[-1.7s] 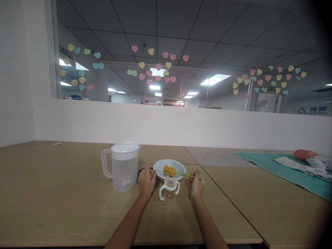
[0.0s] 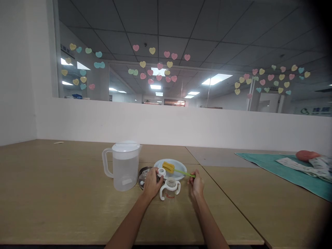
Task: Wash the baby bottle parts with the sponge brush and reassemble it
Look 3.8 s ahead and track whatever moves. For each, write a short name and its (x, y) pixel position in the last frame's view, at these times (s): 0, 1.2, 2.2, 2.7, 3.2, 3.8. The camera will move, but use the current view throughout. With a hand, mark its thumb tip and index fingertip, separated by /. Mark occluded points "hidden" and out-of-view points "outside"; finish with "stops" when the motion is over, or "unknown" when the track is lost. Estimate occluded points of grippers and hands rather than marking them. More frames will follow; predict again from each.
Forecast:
white screw collar with nipple: (161, 172) (160, 172) (154, 179) stops
left hand: (161, 176)/(160, 173) (161, 175)/(159, 167) (152, 178)/(154, 175) (152, 175)/(153, 177) (152, 174)/(152, 176) (154, 174)/(152, 177)

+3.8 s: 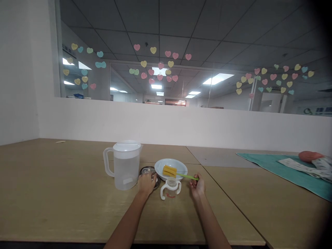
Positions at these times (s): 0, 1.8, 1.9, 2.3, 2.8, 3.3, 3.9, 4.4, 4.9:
yellow sponge brush with green handle: (181, 174) (187, 169) (188, 169) (185, 168) (183, 170) (180, 175) (184, 174) (198, 169) hidden
baby bottle with white handles: (171, 189) (165, 175) (163, 174) (160, 172) (157, 170) (161, 172) (160, 169) (154, 168) (173, 185)
left hand: (155, 173)/(152, 176) (167, 179)/(166, 168) (165, 176)/(164, 166) (162, 173)/(163, 164) (159, 172)/(162, 163) (160, 175)/(170, 172) (160, 173)/(170, 170) (157, 169)/(150, 159) (175, 193)/(173, 175)
right hand: (199, 170)/(197, 178) (201, 171)/(200, 178) (201, 170)/(200, 177) (201, 168)/(200, 176) (203, 168)/(198, 175) (197, 166)/(194, 174) (201, 170)/(200, 176) (201, 171)/(200, 175) (184, 180)/(183, 178)

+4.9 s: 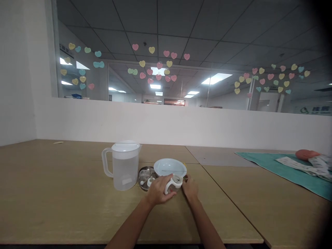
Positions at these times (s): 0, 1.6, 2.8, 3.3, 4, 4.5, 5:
bottle straw with disc and white weight: (142, 182) hidden hidden hidden (155, 153) (161, 167) (161, 172)
thin wire straw brush: (172, 171) (172, 171) (168, 165) (174, 164) (173, 168) (179, 159) (179, 167)
left hand: (174, 193)/(173, 175) (150, 170)/(149, 174) (148, 170)/(148, 170) (147, 168)/(148, 168) (155, 152)/(155, 155) (160, 168)/(163, 166) (161, 173)/(162, 172)
right hand: (184, 180)/(183, 177) (187, 172)/(187, 175) (165, 157)/(165, 164) (175, 160)/(173, 165) (172, 167)/(174, 172) (184, 150)/(181, 160) (183, 160)/(177, 170)

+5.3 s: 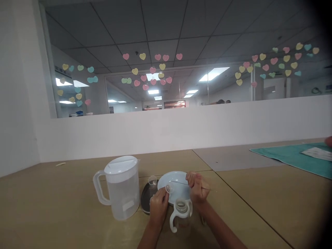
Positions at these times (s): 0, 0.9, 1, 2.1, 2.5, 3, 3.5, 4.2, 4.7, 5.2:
thin wire straw brush: (189, 185) (181, 185) (182, 182) (181, 181) (178, 180) (177, 180) (177, 179) hidden hidden hidden
left hand: (167, 190)/(170, 190) (170, 192)/(173, 189) (170, 192)/(173, 189) (173, 190)/(177, 190) (171, 188)/(175, 186) (172, 188)/(177, 187) (172, 189)/(176, 189) (172, 189)/(175, 188) (170, 188)/(172, 186) (169, 189)/(172, 187)
right hand: (196, 175)/(191, 189) (177, 176)/(181, 192) (176, 174)/(181, 189) (186, 168)/(184, 180) (177, 174)/(175, 186) (175, 175)/(174, 187) (176, 175)/(172, 186) (170, 187)/(169, 183) (169, 184)/(170, 184) (168, 184)/(166, 185)

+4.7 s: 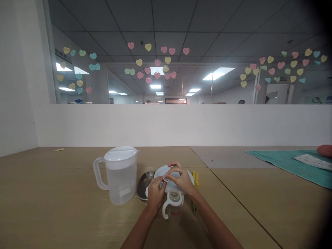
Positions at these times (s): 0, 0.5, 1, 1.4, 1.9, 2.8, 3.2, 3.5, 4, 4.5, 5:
bottle straw with disc and white weight: (165, 178) (165, 178) (166, 178) (165, 179) (167, 178) (167, 177) (164, 179) (165, 180) (166, 180) (166, 182) (174, 185)
thin wire straw brush: hidden hidden hidden hidden (169, 170) (177, 170) (187, 170) (187, 173) (184, 178) (178, 180) (170, 184)
left hand: (166, 180)/(168, 178) (165, 180)/(167, 179) (166, 180)/(169, 178) (165, 180)/(168, 179) (166, 180)/(168, 176) (167, 181)/(169, 178) (164, 180)/(166, 178) (166, 182)/(167, 180) (166, 182)/(167, 180) (167, 183)/(168, 183) (148, 181)/(152, 178)
right hand: (165, 175)/(166, 175) (164, 176)/(162, 176) (167, 173)/(165, 174) (166, 174)/(164, 173) (170, 173)/(167, 175) (177, 171)/(175, 171) (188, 162)/(191, 163) (192, 166)/(192, 167) (195, 166)/(199, 161) (168, 181)/(165, 181) (177, 184)/(174, 188)

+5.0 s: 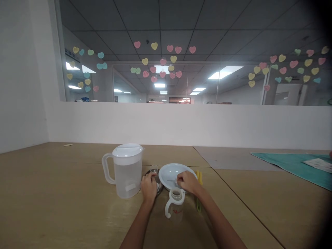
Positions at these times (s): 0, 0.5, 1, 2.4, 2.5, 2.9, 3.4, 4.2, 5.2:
white screw collar with nipple: (157, 186) (156, 182) (155, 179) (158, 170) (158, 170) (166, 170) (175, 172) (193, 161) (178, 190)
bottle straw with disc and white weight: (177, 182) (183, 166) (179, 172) (178, 182) (177, 186) (177, 196) (177, 196) (177, 196) hidden
left hand: (152, 177)/(157, 175) (154, 183)/(157, 182) (152, 179)/(154, 177) (157, 174)/(158, 173) (158, 174)/(159, 173) (163, 178)/(166, 176) (166, 178)/(170, 180) (158, 178)/(160, 171) (179, 201)/(176, 182)
right hand: (181, 182)/(178, 185) (183, 162)/(181, 162) (178, 164)/(176, 163) (181, 166)/(174, 183) (174, 171)/(173, 185) (171, 174)/(169, 164) (173, 172)/(172, 168) (190, 160)/(195, 159) (182, 189)/(181, 181)

